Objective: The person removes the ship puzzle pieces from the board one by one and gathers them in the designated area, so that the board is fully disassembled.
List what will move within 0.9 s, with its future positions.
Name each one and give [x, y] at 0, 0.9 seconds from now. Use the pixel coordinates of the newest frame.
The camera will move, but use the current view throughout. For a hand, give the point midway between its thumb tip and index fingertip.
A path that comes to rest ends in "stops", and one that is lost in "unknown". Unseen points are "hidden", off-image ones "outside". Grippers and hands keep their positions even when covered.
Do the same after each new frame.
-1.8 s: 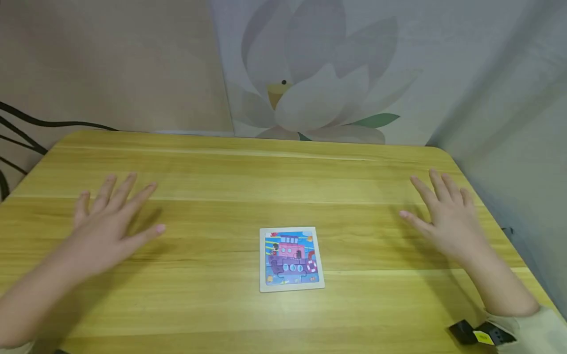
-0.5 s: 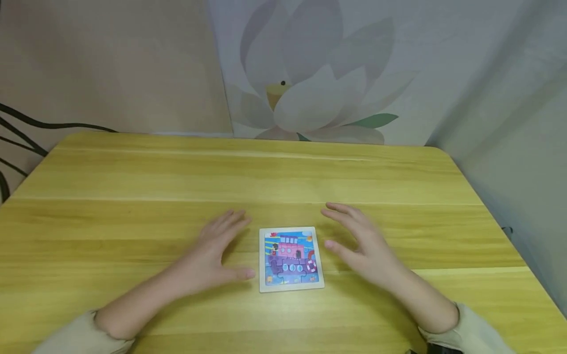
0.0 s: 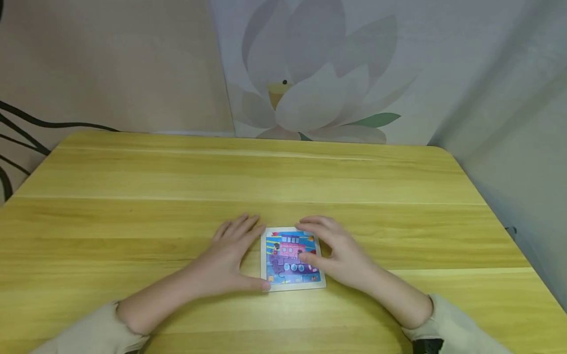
right hand: [291, 241] [269, 241]

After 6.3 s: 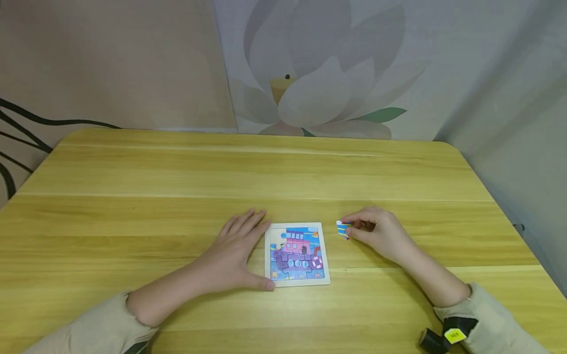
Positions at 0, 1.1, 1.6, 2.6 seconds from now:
right hand: [339, 227] [315, 227] [294, 234] [281, 239]

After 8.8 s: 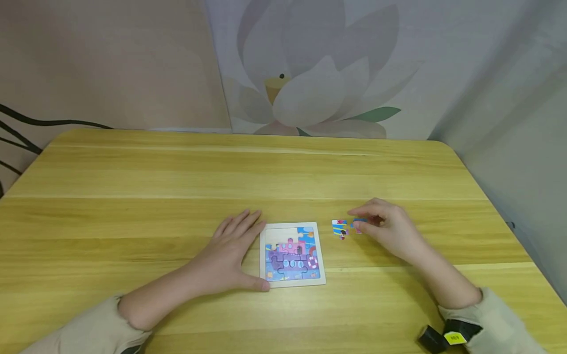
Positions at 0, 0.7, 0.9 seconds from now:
right hand: [346, 220] [316, 234] [307, 239]

